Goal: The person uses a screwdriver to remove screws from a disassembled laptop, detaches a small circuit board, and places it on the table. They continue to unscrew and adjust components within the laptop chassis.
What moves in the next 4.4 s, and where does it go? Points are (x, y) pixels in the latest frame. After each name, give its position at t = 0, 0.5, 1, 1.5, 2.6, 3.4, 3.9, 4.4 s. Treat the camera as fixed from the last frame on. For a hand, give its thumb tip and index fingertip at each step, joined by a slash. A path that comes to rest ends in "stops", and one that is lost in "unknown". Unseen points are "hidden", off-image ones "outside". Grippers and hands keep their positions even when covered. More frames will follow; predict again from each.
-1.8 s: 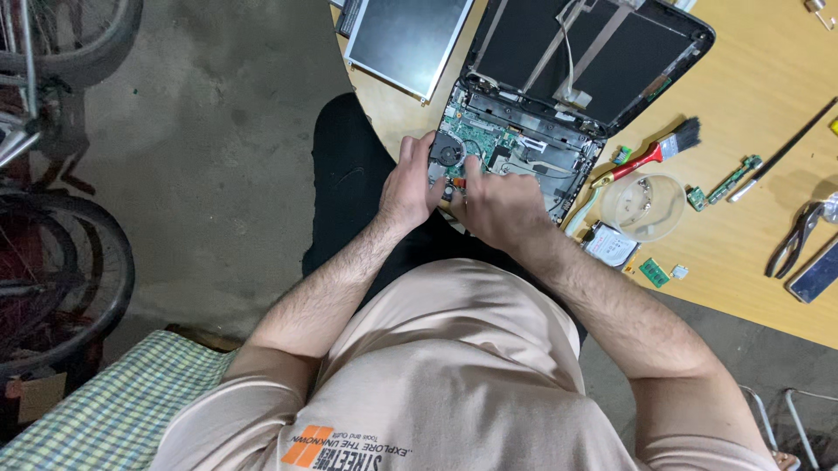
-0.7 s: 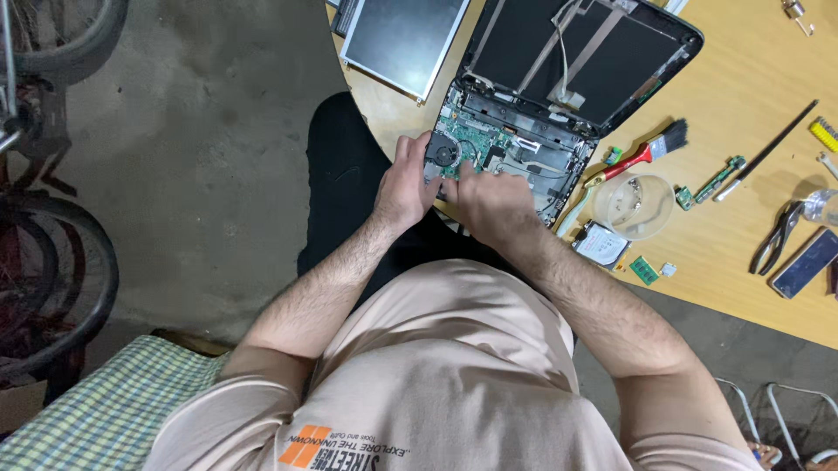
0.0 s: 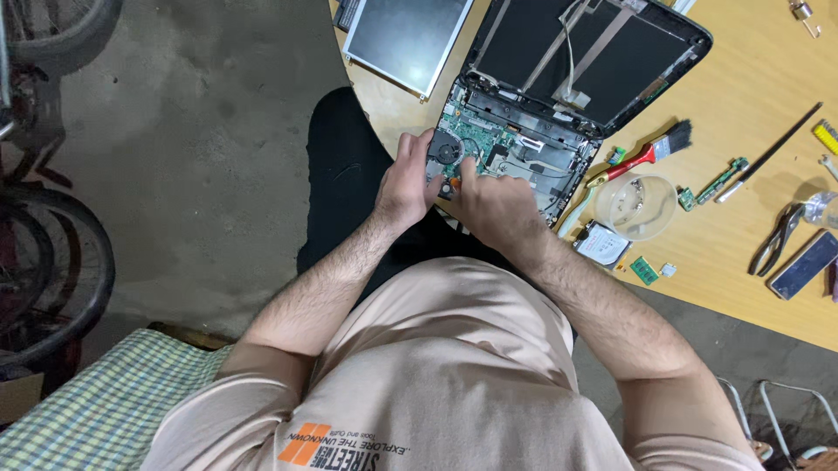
orange-handled screwdriver: (454, 183) (463, 185) (519, 250) (558, 256) (520, 110) (505, 102) stops
left hand: (444, 174)/(431, 130) (444, 178)/(435, 131) (446, 179)/(437, 131) (465, 174)/(467, 173) (455, 101)/(459, 83) (466, 94)/(467, 89) (464, 96)/(460, 89) (468, 94)/(459, 70)
right hand: (456, 189)/(468, 168) (460, 192)/(471, 181) (513, 247)/(514, 241) (577, 235)/(550, 249) (515, 102)/(506, 100) (496, 93)/(494, 88) (489, 92)/(489, 90) (497, 90)/(495, 87)

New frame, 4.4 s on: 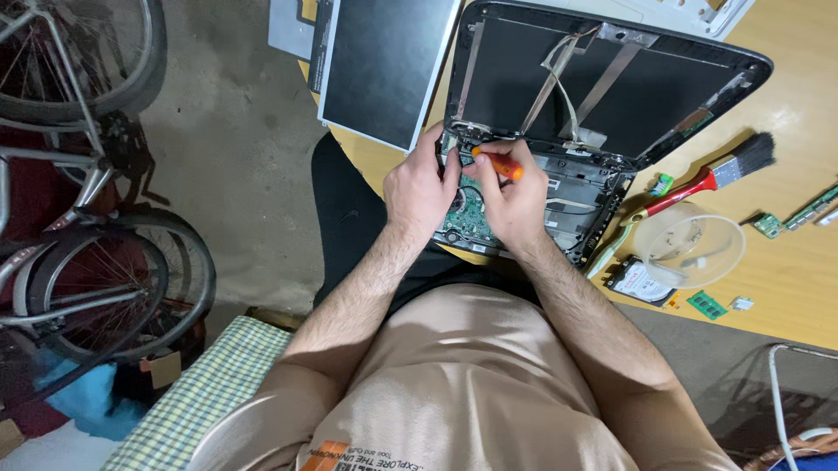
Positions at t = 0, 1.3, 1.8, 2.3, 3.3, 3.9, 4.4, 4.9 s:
orange-handled screwdriver: (496, 162) (496, 171) (496, 173) (497, 171) (477, 176) (490, 178) (504, 161) (504, 162)
right hand: (481, 156)/(481, 150) (478, 159)/(482, 154) (476, 164)/(478, 159) (479, 161)/(483, 155) (465, 168)/(469, 160) (473, 170)/(474, 162) (486, 153)/(489, 147) (485, 152)/(490, 146)

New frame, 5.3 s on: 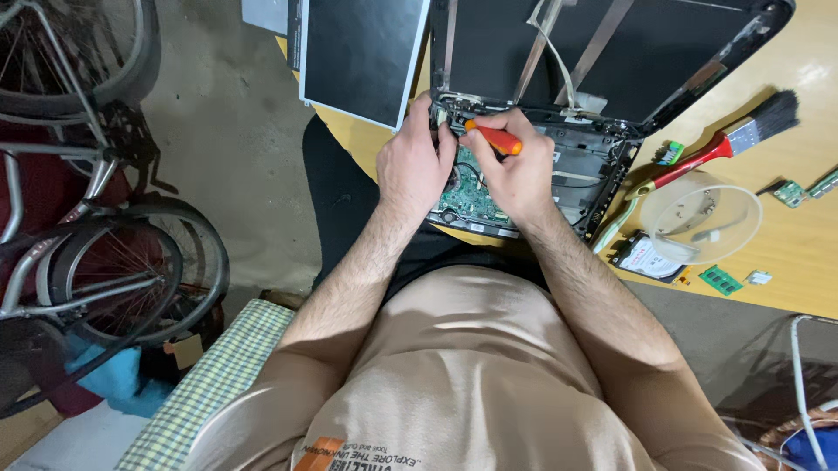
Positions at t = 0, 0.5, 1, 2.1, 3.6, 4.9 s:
orange-handled screwdriver: (495, 137) (493, 142) (481, 149) (490, 142) (551, 298) (539, 254)
left hand: (445, 127)/(431, 98) (442, 129)/(429, 100) (443, 128)/(432, 96) (442, 129)/(428, 100) (506, 297)/(508, 299) (483, 215)/(474, 215)
right hand: (473, 129)/(477, 122) (475, 137)/(477, 128) (464, 141)/(467, 132) (465, 136)/(474, 130) (534, 293)/(534, 283) (527, 255)/(530, 240)

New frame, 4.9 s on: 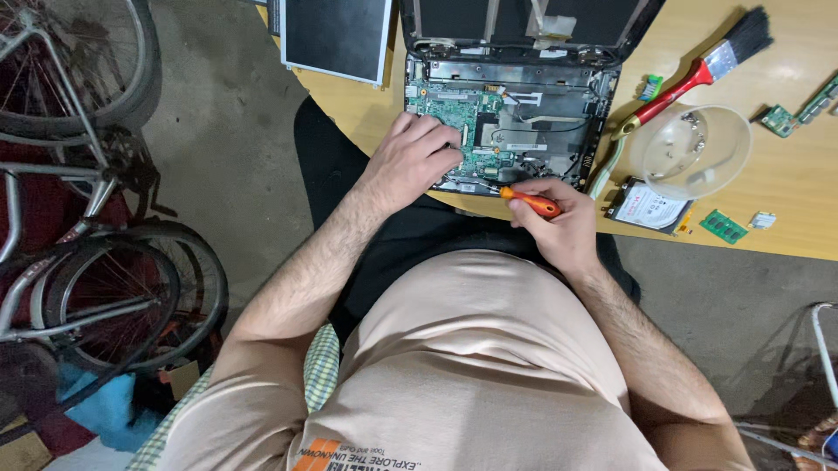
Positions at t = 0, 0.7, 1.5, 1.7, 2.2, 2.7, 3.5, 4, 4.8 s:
orange-handled screwdriver: (528, 200) (512, 174) (499, 180) (498, 181) (498, 179) (501, 180) (510, 178) (505, 179) (503, 180)
left hand: (464, 158)/(456, 160) (451, 162)/(447, 163) (455, 162)/(448, 165) (455, 162)/(444, 166) (454, 166)/(447, 162) (455, 166)/(451, 157) (458, 163)/(456, 153) (455, 192)/(459, 170) (453, 189)/(459, 171)
right hand: (515, 202)/(517, 188) (494, 166)/(497, 167) (475, 175)/(483, 174) (476, 177)/(483, 175) (473, 176)/(484, 174) (475, 178)/(486, 174) (484, 172)/(497, 172) (477, 175)/(491, 171) (479, 174)/(490, 174)

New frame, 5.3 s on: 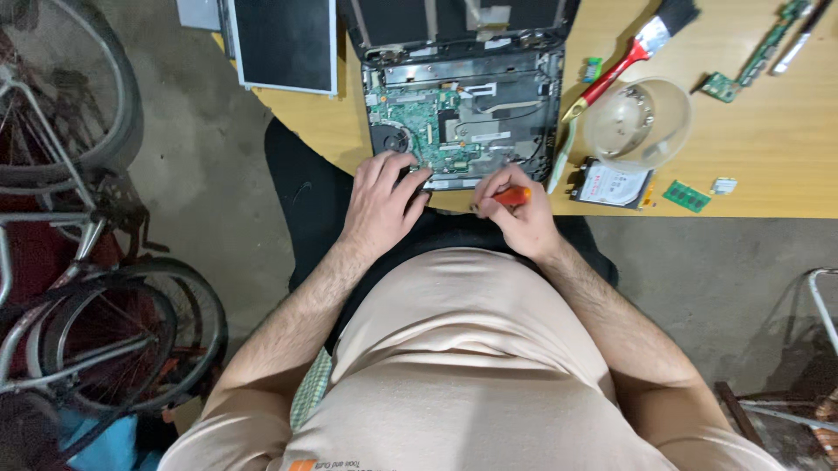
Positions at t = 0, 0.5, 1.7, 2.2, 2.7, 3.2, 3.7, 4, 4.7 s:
orange-handled screwdriver: (508, 198) (510, 123) (472, 110) (468, 112) (471, 111) (473, 108) (471, 108) (535, 81) (509, 84)
left hand: (425, 194)/(428, 173) (439, 136)/(445, 126) (446, 97)/(440, 86) (443, 95)/(441, 90) (448, 89)/(452, 79) (447, 87)/(451, 83) (445, 91)/(447, 86) (445, 93)/(445, 80) (450, 95)/(438, 84)
right hand: (478, 199)/(486, 198) (486, 116)/(481, 97) (464, 99)/(459, 92) (459, 96)/(458, 93) (461, 102)/(459, 97) (469, 100)/(461, 95) (473, 98)/(463, 96) (523, 62)/(503, 67) (488, 75)/(512, 78)

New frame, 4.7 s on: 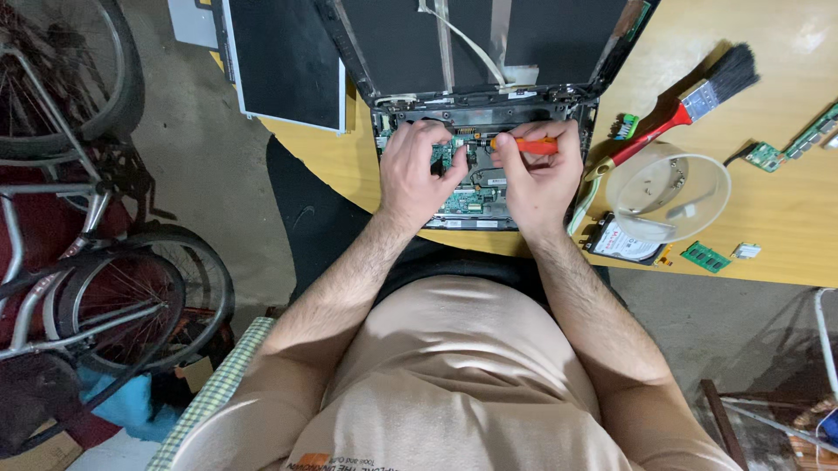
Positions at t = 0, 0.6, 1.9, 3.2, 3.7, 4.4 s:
orange-handled screwdriver: (526, 145) (527, 146) (559, 214) (656, 316) (710, 291) (711, 342)
green RAM stick: (704, 258) (704, 258) (704, 258) (704, 258) (715, 260) (661, 295)
left hand: (461, 146)/(449, 137) (458, 145)/(447, 137) (433, 206)/(434, 206) (658, 322)/(639, 316) (736, 274)/(736, 271) (690, 333)/(710, 318)
right hand: (505, 133)/(531, 138) (505, 135)/(530, 141) (538, 205)/(570, 193) (653, 303)/(622, 319) (701, 261)/(704, 273) (675, 315)/(704, 321)

